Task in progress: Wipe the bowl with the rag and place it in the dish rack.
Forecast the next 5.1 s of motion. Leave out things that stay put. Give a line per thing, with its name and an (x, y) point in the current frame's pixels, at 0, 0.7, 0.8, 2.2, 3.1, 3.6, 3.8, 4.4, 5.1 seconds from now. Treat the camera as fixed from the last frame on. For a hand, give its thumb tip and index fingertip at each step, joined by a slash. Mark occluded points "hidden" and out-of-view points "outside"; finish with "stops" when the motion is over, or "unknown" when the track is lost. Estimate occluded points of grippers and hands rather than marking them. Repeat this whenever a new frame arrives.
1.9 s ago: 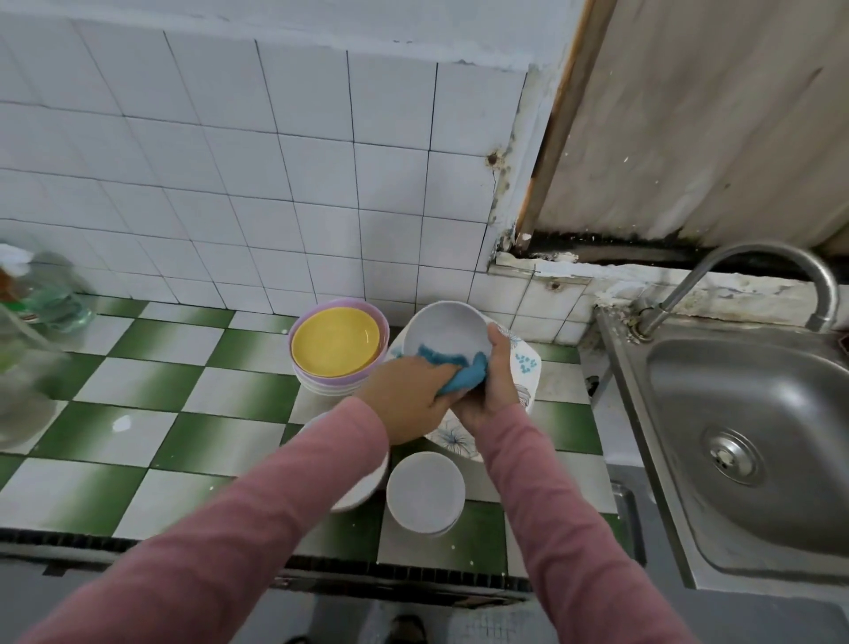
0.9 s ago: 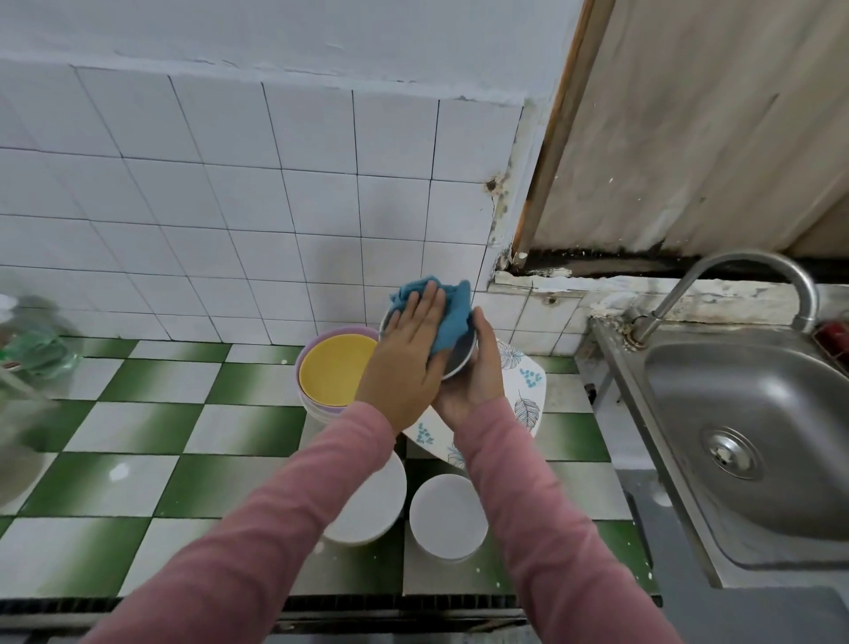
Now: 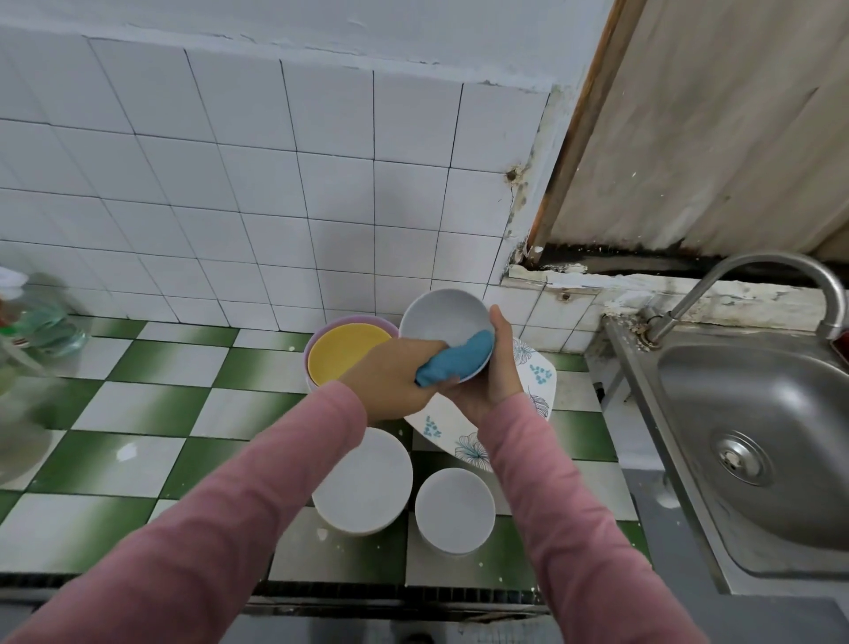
blue rag: (458, 360) (464, 336) (471, 350) (430, 303) (451, 287) (426, 286) (414, 295) (463, 280) (431, 299)
small white bowl with blue trim: (447, 335) (436, 341) (445, 343) (464, 324) (455, 345) (458, 330) (461, 317) (452, 346) (460, 338)
left hand: (451, 377)/(452, 370) (467, 356)/(466, 312) (475, 367)/(482, 347) (450, 311)/(448, 298) (438, 296)/(445, 277) (420, 278)/(440, 276) (405, 289)/(417, 280) (444, 284)/(454, 266) (420, 286)/(442, 293)
right hand: (485, 305)/(438, 326) (482, 316)/(434, 329) (491, 315)/(444, 335) (486, 301)/(471, 298) (459, 312)/(440, 328) (491, 306)/(476, 302) (508, 310)/(476, 295) (461, 306)/(445, 322) (488, 307)/(472, 309)

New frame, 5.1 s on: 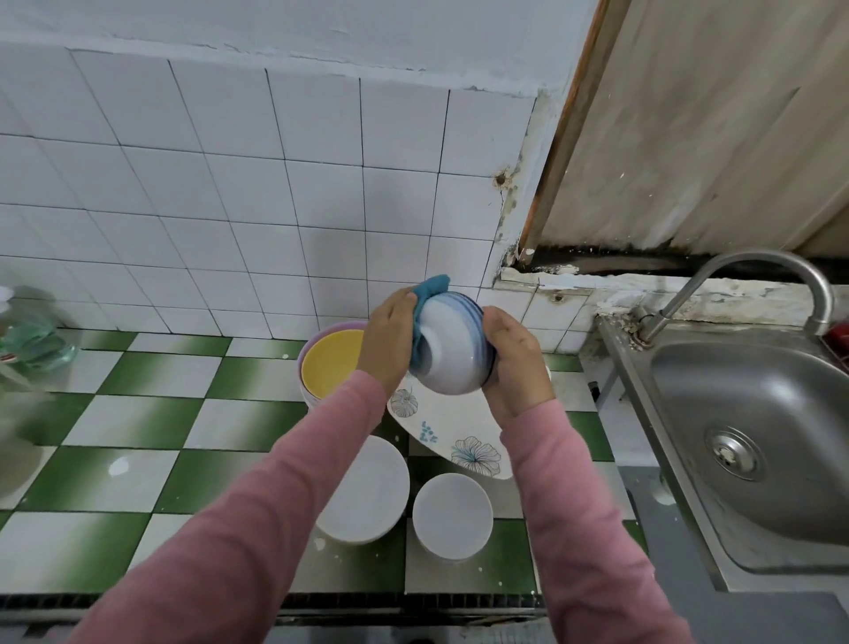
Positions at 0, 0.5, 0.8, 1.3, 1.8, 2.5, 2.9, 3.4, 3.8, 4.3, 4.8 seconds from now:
blue rag: (423, 305) (435, 307) (414, 307) (433, 337) (423, 343) (413, 318) (483, 353) (502, 402) (548, 376) outside outside
small white bowl with blue trim: (452, 344) (448, 333) (437, 342) (461, 336) (455, 371) (481, 367) (474, 357) (501, 373) (662, 411) outside outside
left hand: (411, 293)/(434, 299) (423, 326)/(429, 289) (404, 305)/(408, 293) (466, 369)/(433, 290) (454, 351)/(439, 304) (429, 323)/(393, 281) (505, 374)/(480, 327) (510, 410)/(511, 401) (573, 365)/(562, 362) outside outside
right hand: (480, 312)/(463, 315) (484, 313)/(447, 308) (472, 320)/(445, 316) (483, 307)/(461, 311) (473, 330)/(475, 380) (508, 343)/(460, 354) (503, 336)/(455, 349) (531, 347)/(478, 364) (698, 393)/(652, 377) outside outside

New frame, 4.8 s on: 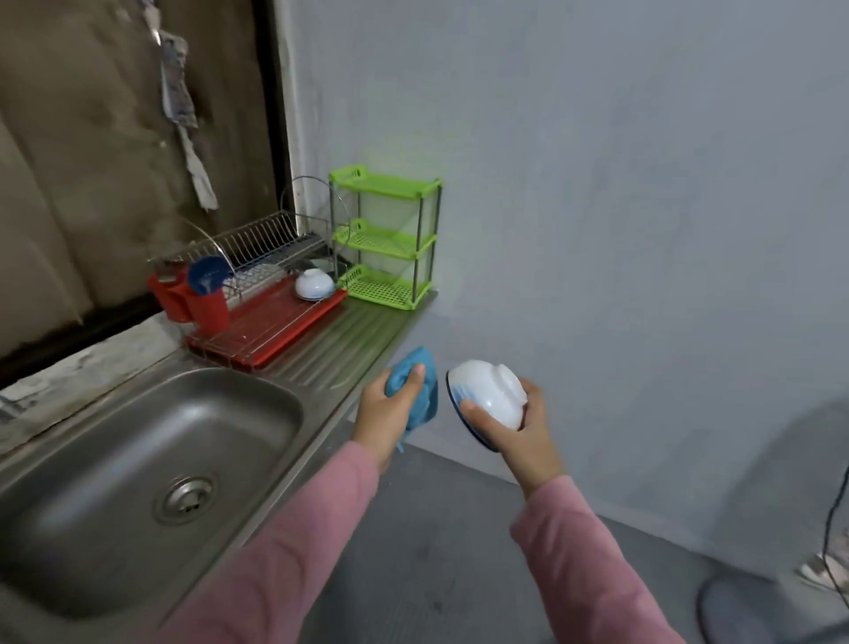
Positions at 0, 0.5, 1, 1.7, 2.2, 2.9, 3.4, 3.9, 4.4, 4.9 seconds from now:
blue rag: (415, 388) (380, 312) (318, 261) (275, 295) (275, 300) (253, 350) (161, 600) outside hidden hidden
small white bowl with blue trim: (487, 401) (425, 312) (356, 257) (299, 276) (293, 285) (304, 282) hidden hidden hidden hidden
left hand: (422, 365)/(425, 371) (383, 300)/(384, 305) (322, 252)/(319, 250) (276, 285)/(270, 288) (273, 290)/(272, 296) (246, 340)/(240, 344) (141, 584)/(145, 587) outside unknown
right hand: (466, 408)/(500, 375) (408, 323)/(431, 302) (343, 274)/(357, 253) (291, 301)/(294, 282) (284, 310)/(284, 288) (262, 347)/(257, 342) (161, 540)/(135, 548) outside outside outside

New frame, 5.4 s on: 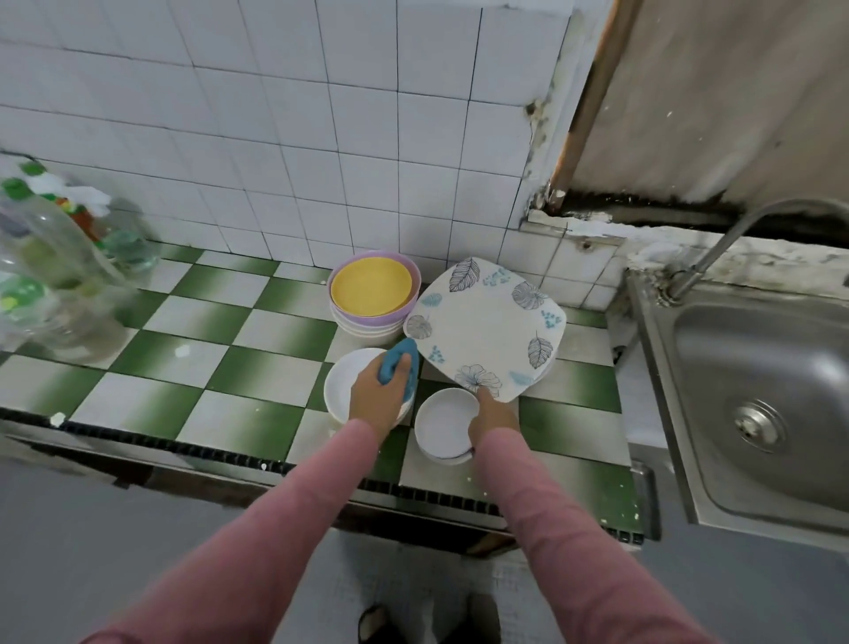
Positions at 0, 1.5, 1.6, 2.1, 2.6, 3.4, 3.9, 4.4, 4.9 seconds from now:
blue rag: (401, 365) (400, 358) (400, 358) (390, 361) (380, 357) (420, 196) (501, 223) (522, 222) (484, 171)
small white bowl with blue trim: (447, 424) (478, 377) (477, 379) (469, 387) (479, 364) (483, 234) (500, 205) stops
left hand: (405, 354)/(408, 362) (403, 345)/(402, 349) (403, 345)/(403, 350) (393, 348)/(394, 355) (384, 342)/(386, 351) (423, 186)/(421, 186) (526, 230)/(524, 220) (532, 199)/(519, 243) (511, 185)/(487, 134)
right hand: (484, 417)/(478, 389) (512, 396)/(516, 366) (510, 400)/(512, 372) (499, 417)/(498, 389) (479, 404)/(491, 371) (525, 214)/(481, 221) (546, 187)/(476, 197) (549, 187)/(486, 193) (537, 182)/(475, 186)

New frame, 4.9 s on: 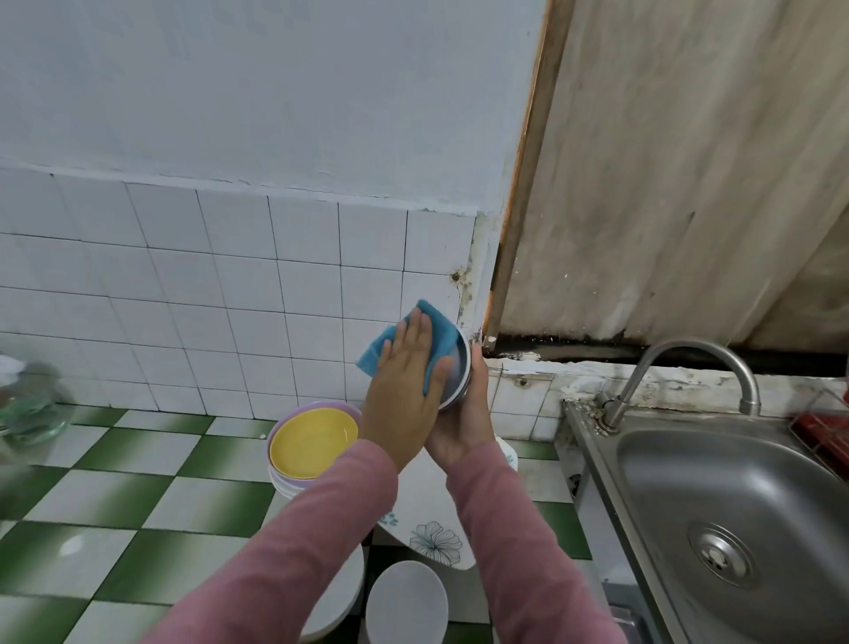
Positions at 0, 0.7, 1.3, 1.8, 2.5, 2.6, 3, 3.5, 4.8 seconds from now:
blue rag: (418, 341) (424, 373) (441, 393) (435, 375) (406, 395) (403, 394) (394, 395) (449, 404) (439, 428)
small white bowl with blue trim: (440, 365) (435, 369) (441, 375) (426, 384) (453, 395) (448, 392) (463, 403) (454, 427) (448, 436)
left hand: (443, 354)/(418, 309) (457, 403)/(453, 354) (471, 414)/(457, 404) (452, 379)/(456, 375) (446, 392)/(441, 377) (435, 380)/(433, 372) (396, 376)/(401, 378) (436, 398)/(446, 370) (421, 409)/(429, 386)
right hand: (466, 346)/(412, 349) (468, 355)/(417, 367) (473, 354)/(420, 372) (460, 367)/(413, 379) (472, 395)/(438, 392) (466, 396)/(443, 391) (494, 398)/(480, 385) (452, 419)/(437, 411) (454, 425)/(442, 429)

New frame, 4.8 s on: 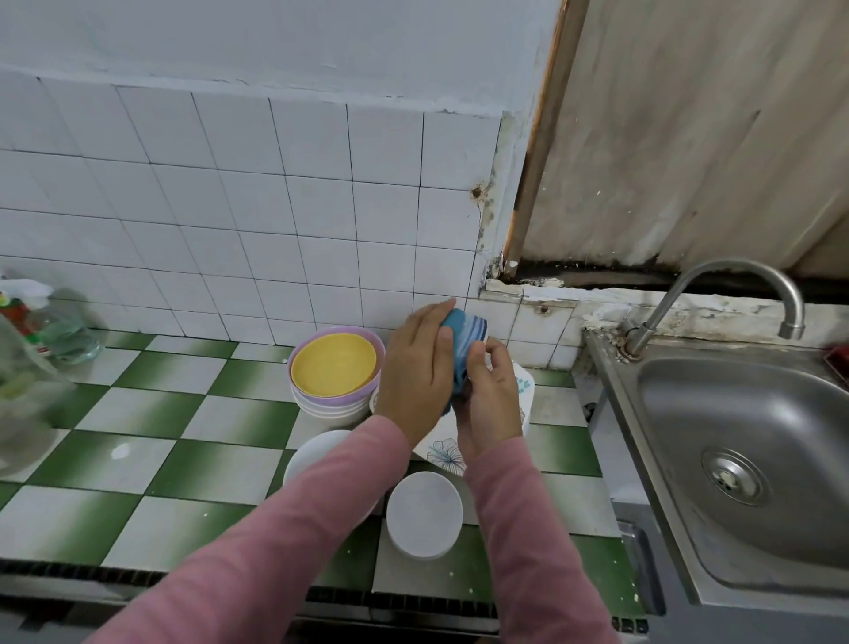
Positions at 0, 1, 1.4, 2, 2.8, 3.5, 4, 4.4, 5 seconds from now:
blue rag: (456, 344) (452, 358) (446, 367) (417, 360) (454, 371) (436, 402) (469, 395) (657, 470) outside
small white bowl with blue trim: (466, 352) (474, 350) (468, 357) (451, 392) (459, 368) (493, 373) (562, 426) (784, 587) hidden
left hand: (438, 324)/(447, 302) (469, 377)/(463, 317) (460, 376)/(462, 321) (445, 333)/(441, 312) (500, 418)/(477, 345) (457, 386)/(463, 382) (487, 367)/(484, 362) (694, 450)/(691, 448) outside
right hand: (472, 342)/(460, 345) (492, 337)/(475, 332) (481, 340)/(466, 350) (481, 359)/(434, 376) (496, 352)/(447, 357) (529, 358)/(483, 360) (555, 412)/(569, 417) (755, 563)/(815, 581) unknown

